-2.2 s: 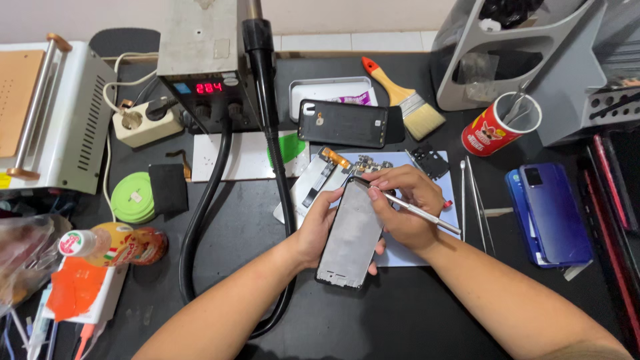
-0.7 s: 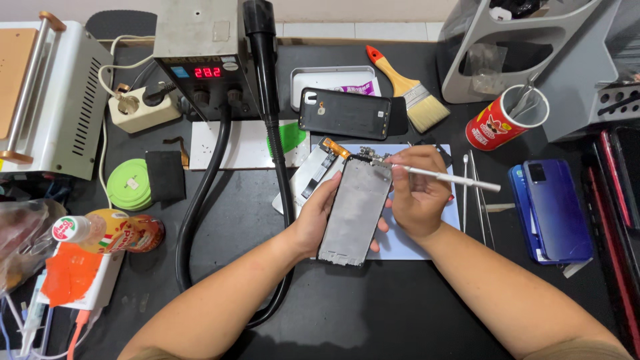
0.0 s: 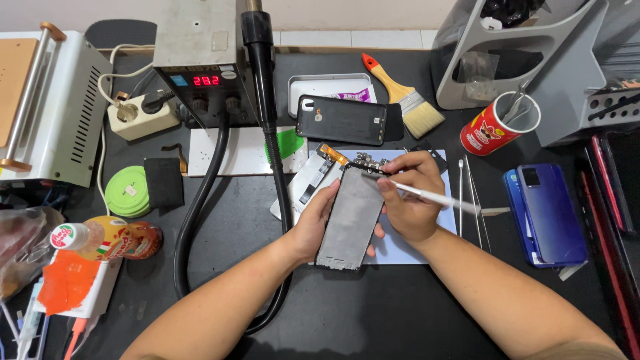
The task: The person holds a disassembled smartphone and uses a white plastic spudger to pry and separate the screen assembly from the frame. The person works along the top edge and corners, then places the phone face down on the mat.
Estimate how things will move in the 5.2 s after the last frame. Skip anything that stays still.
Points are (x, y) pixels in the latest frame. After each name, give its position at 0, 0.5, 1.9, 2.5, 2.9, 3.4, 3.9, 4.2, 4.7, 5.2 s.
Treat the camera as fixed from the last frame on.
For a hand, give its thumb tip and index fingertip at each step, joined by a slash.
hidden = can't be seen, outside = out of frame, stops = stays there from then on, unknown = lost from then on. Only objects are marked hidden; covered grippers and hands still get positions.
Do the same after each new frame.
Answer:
phone frame with gray metal plate: (351, 218) (353, 219) (354, 223) (354, 224) (352, 224) (350, 227) (348, 231) stops
thin silver-white pry tool: (425, 194) (426, 207) (429, 208) (427, 207) (420, 207) (416, 207) (412, 212) (421, 210) (416, 213) (414, 214)
left hand: (336, 179)/(381, 191) (334, 178)/(382, 188) (341, 182)/(386, 194) (340, 182)/(384, 194) (341, 184)/(382, 198) (344, 186)/(382, 213) (349, 190)/(383, 222) (347, 188)/(389, 212) (350, 190)/(386, 216) (348, 189)/(385, 228)
right hand: (379, 182)/(385, 183) (401, 178)/(394, 184) (396, 178)/(392, 187) (392, 177)/(389, 187) (385, 179)/(384, 190) (379, 183)/(382, 192) (377, 192)/(378, 199) (390, 187)/(388, 192) (383, 195)/(379, 197) (384, 200)/(375, 204)

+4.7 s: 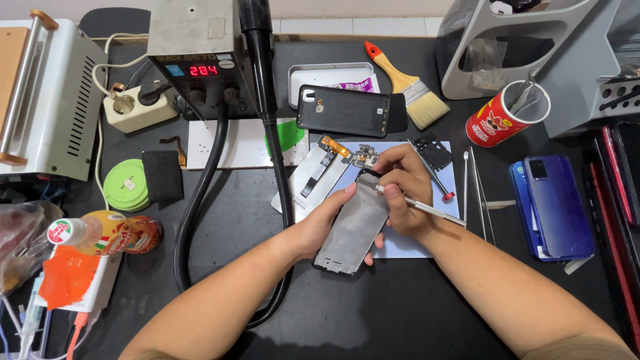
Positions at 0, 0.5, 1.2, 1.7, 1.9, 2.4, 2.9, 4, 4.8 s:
phone frame with gray metal plate: (352, 225) (353, 225) (352, 224) (358, 221) (351, 210) stops
thin silver-white pry tool: (419, 205) (418, 206) (418, 207) (429, 202) (437, 192) (434, 188) (424, 178) (418, 189) (415, 194)
left hand: (351, 182)/(388, 209) (350, 181)/(388, 221) (351, 180)/(389, 218) (344, 176)/(392, 196) (329, 167)/(387, 180) (325, 165)/(387, 180) (325, 167)/(380, 177) (333, 171)/(382, 182) (333, 171)/(379, 186)
right hand: (386, 187)/(381, 189) (387, 193)/(377, 196) (388, 189)/(381, 193) (411, 180)/(397, 183) (438, 170)/(406, 167) (419, 156)/(411, 155) (396, 154)/(396, 141) (382, 171)/(397, 164) (376, 176)/(390, 172)

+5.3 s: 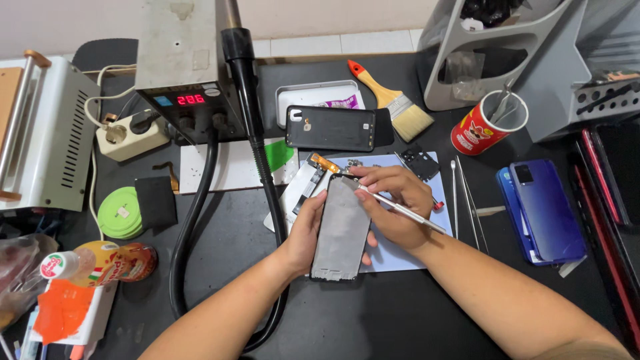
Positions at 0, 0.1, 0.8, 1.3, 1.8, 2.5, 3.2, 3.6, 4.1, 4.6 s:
thin silver-white pry tool: (398, 207) (399, 207) (402, 208) (401, 209) (403, 212) (399, 211) (402, 217) (403, 213) (405, 215) (408, 218)
left hand: (323, 191)/(370, 204) (323, 191)/(369, 202) (322, 192)/(368, 203) (329, 193)/(374, 221) (327, 192)/(372, 223) (330, 194)/(374, 223) (327, 194)/(373, 214) (329, 195)/(373, 217) (329, 195)/(373, 208) (328, 195)/(375, 210)

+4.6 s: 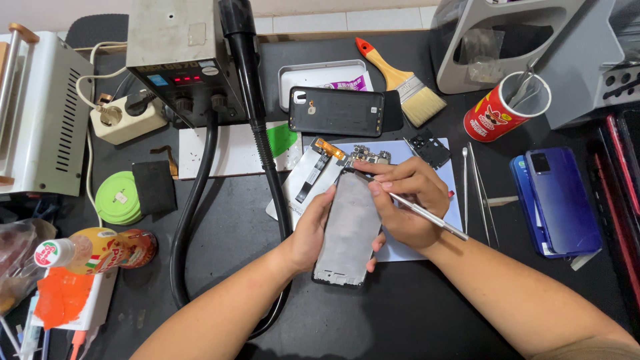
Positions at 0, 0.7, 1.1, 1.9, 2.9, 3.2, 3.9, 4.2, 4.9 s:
left hand: (334, 184)/(383, 201) (331, 183)/(380, 215) (329, 184)/(378, 205) stops

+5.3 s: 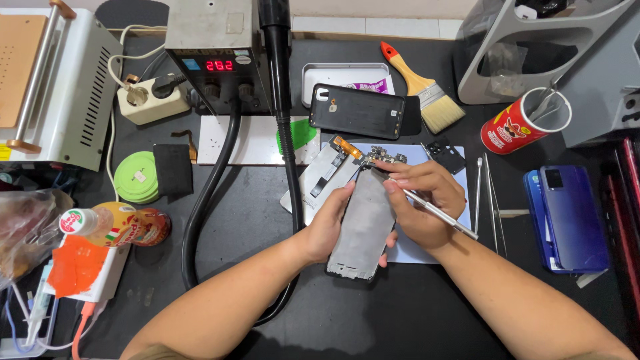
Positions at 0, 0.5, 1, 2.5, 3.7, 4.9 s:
thin silver-white pry tool: (429, 207) (426, 202) (427, 203) (429, 208) (410, 211) (420, 207)
left hand: (351, 181)/(396, 203) (352, 180)/(394, 197) (352, 182)/(397, 202) (366, 189)/(403, 217) (366, 189)/(400, 216) (366, 190)/(404, 225)
right hand: (389, 182)/(399, 182) (385, 182)/(394, 180) (385, 184)/(394, 182) (390, 174)/(423, 191) (384, 183)/(401, 193) (390, 176)/(417, 196)

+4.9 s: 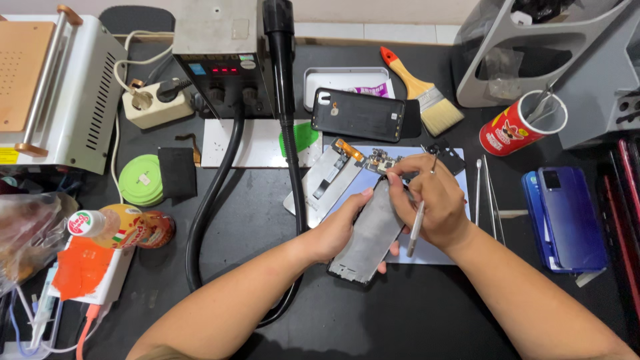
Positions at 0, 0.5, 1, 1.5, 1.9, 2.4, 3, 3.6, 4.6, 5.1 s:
phone frame with gray metal plate: (369, 232) (370, 227) (374, 226) (371, 220) (366, 217) (365, 218) (367, 222) stops
thin silver-white pry tool: (421, 206) (434, 206) (454, 194) (446, 179) (464, 173) (446, 184) (438, 199) (439, 203) (429, 198) (431, 196)
left hand: (368, 190)/(405, 224) (364, 185)/(406, 204) (365, 185)/(406, 202) (358, 178)/(404, 193) (349, 175)/(400, 187) (347, 173)/(398, 188) (352, 176)/(400, 186) (359, 182)/(403, 197) stops
right hand: (391, 175)/(418, 195) (416, 169)/(429, 185) (458, 182)/(450, 161) (426, 150)/(433, 141) (419, 156)/(422, 148) (400, 170)/(405, 166) (389, 180)/(403, 176) (390, 182)/(402, 179) (386, 184)/(397, 179) (384, 183)/(395, 180)

